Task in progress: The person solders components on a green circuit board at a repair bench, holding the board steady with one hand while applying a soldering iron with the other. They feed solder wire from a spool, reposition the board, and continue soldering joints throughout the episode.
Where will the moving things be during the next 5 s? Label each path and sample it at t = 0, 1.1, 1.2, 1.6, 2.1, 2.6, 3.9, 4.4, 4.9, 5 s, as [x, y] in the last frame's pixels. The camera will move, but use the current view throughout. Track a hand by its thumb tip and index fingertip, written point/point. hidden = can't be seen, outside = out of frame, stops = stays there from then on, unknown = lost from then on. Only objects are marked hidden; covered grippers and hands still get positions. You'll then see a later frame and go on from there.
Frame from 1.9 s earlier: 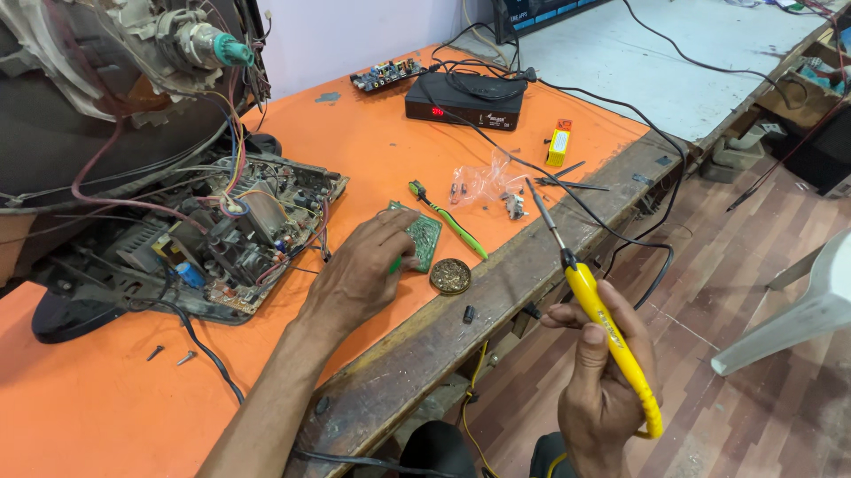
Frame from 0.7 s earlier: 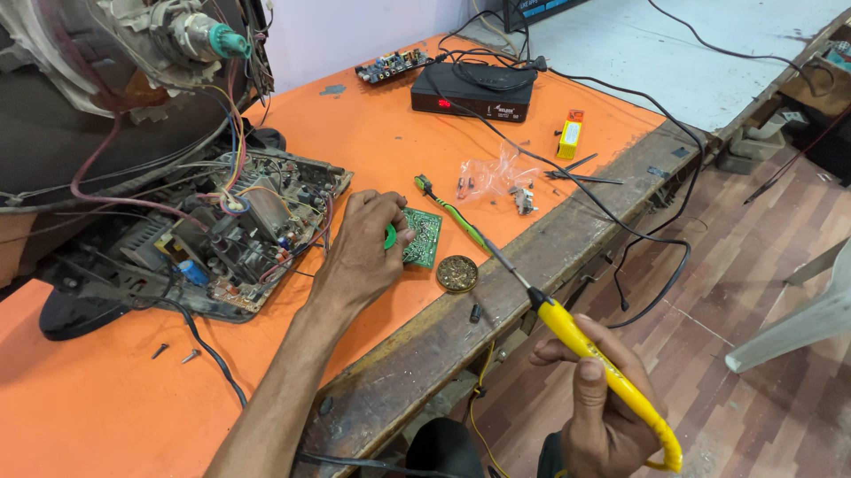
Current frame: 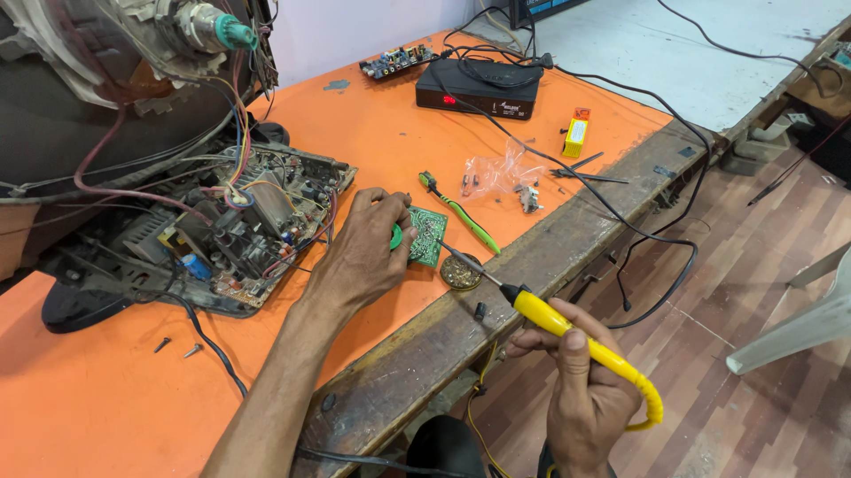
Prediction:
right hand: [575, 332]/[560, 303] [593, 332]/[567, 306] [592, 331]/[565, 305] [587, 329]/[568, 304] [590, 328]/[568, 303] [587, 329]/[567, 302] [591, 334]/[567, 309] stops

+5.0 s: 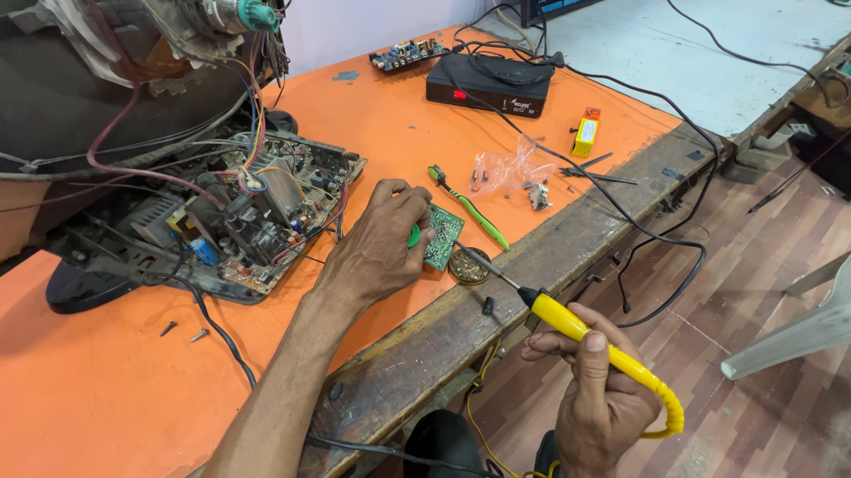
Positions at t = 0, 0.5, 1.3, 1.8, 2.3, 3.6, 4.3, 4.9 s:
yellow soldering iron: [558, 316] [550, 320] [540, 320] [538, 324] [534, 329] [530, 326] [537, 326] [541, 324]
right hand: [597, 334]/[577, 308] [581, 339]/[569, 311] [565, 341]/[559, 313] [567, 347]/[560, 318] [562, 354]/[555, 322] [554, 349]/[551, 318] [563, 352]/[560, 319] [565, 347]/[561, 317]

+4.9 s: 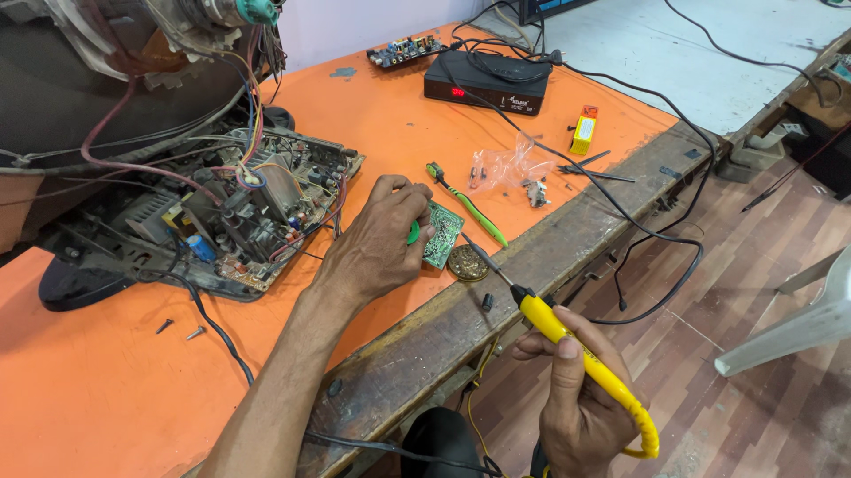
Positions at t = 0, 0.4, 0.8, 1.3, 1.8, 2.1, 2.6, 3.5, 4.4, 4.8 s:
yellow soldering iron: [544, 319] [543, 313] [547, 303] [547, 303] [551, 303] [551, 306] [552, 307] [580, 313] outside [802, 221]
small green circuit board: [439, 235] [441, 234] [442, 233] [440, 235] [443, 237] [442, 237] [442, 234] [446, 234] [435, 244] [423, 244]
green spool of solder wire: [412, 232] [414, 232] [415, 231] [417, 234] [422, 237] [424, 239] [426, 242] hidden [407, 239] [393, 250]
left hand: [428, 233]/[423, 216] [431, 233]/[424, 217] [431, 230]/[426, 215] [441, 238]/[425, 226] [450, 240]/[428, 227] [451, 241]/[431, 226] [452, 243]/[428, 229] [447, 244]/[428, 231] [426, 238]/[423, 226] [414, 246]/[410, 237]
right hand: [568, 341]/[563, 312] [571, 333]/[565, 305] [575, 320]/[566, 295] [574, 317]/[565, 292] [581, 317]/[571, 293] [582, 319]/[572, 296] [583, 322]/[574, 298] [618, 333]/[606, 306] outside [846, 214]/[804, 216]

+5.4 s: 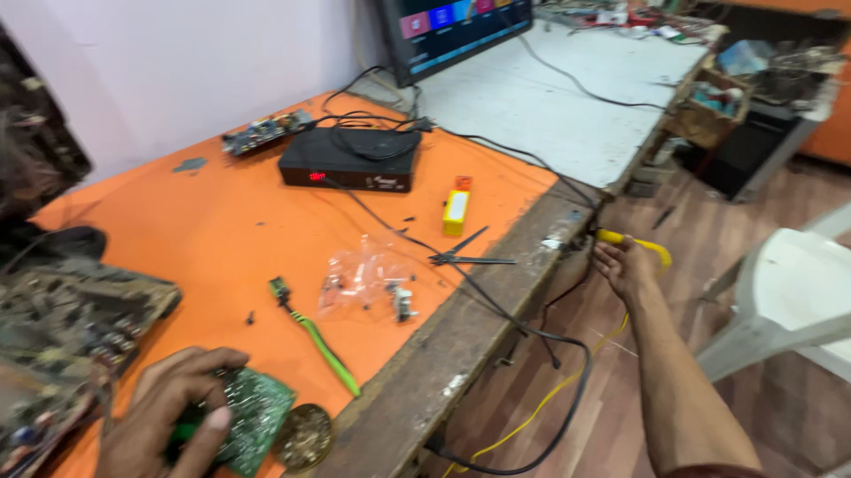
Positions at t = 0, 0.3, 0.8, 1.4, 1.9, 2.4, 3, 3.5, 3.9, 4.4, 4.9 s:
small green circuit board: [246, 418] [254, 411] [251, 409] [256, 405] [261, 402] [265, 411] [268, 410] [269, 414] [271, 412] [271, 412] [271, 398]
green spool of solder wire: [183, 436] [200, 421] [206, 409] [219, 394] hidden hidden hidden hidden hidden hidden hidden
small dark wire cutters: [460, 255] [460, 255] [474, 246] [535, 231] [375, 370] [347, 392] [333, 391] [335, 396] [348, 391] [343, 385] [354, 402]
left hand: [226, 406]/[220, 403] [233, 401]/[227, 401] [232, 397]/[229, 384] [239, 386]/[236, 375] [242, 382]/[240, 366] [253, 386]/[238, 378] [255, 385]/[240, 379] [259, 389]/[240, 383] [261, 388]/[242, 382] [260, 386]/[241, 380] [253, 374]/[239, 368]
right hand: [626, 215]/[610, 217] [633, 222]/[637, 207] [484, 254]/[474, 239] [538, 184]/[532, 180] [392, 373]/[385, 344] [343, 417]/[390, 415] [334, 404]/[392, 415] [329, 411]/[383, 413] [337, 401]/[376, 401] [337, 392]/[377, 393] [356, 389]/[400, 372]

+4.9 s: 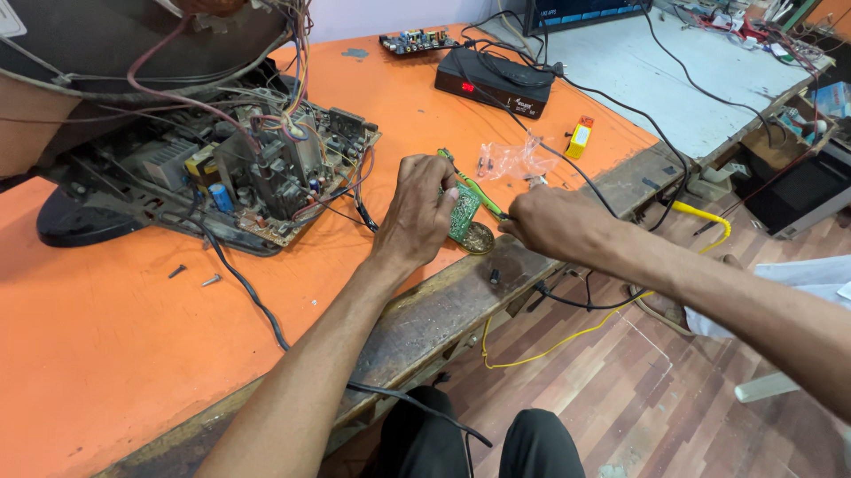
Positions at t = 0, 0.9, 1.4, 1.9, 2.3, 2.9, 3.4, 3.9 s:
small dark wire cutters: [513, 229] [519, 253] [532, 244] [499, 214] [480, 212] hidden hidden [494, 223]
right hand: [501, 231]/[529, 231] [541, 250]/[536, 241] [555, 240]/[536, 226] [519, 218]/[519, 210] [503, 216]/[514, 220] [498, 216]/[508, 221] [498, 213]/[509, 216] [514, 222]/[519, 213]

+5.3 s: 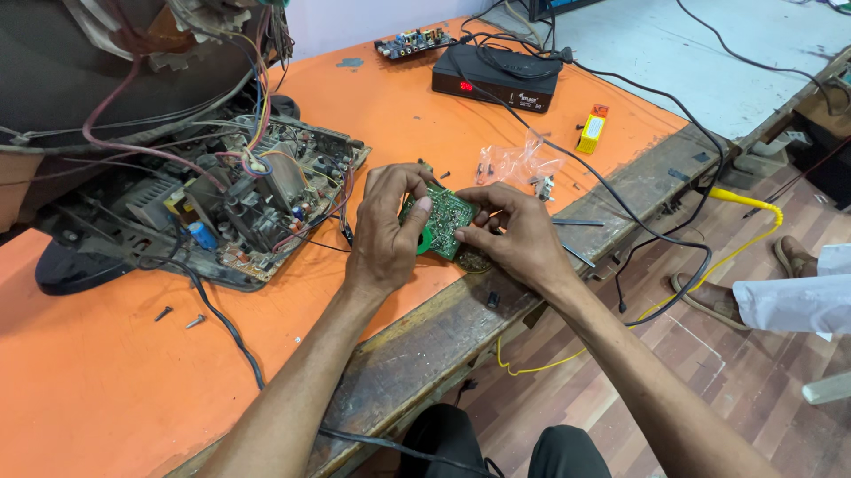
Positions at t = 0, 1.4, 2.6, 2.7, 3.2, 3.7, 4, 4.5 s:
small green circuit board: [443, 220] [430, 244] stops
green spool of solder wire: [423, 240] [392, 288] stops
left hand: [427, 203]/[421, 197] [421, 179]/[412, 182] stops
right hand: [458, 235]/[460, 198] [474, 230]/[470, 212] [496, 227]/[486, 216] [503, 223]/[495, 213] [590, 215]/[595, 197] [558, 221]/[561, 210] [536, 229]/[526, 214] [537, 234]/[522, 225]

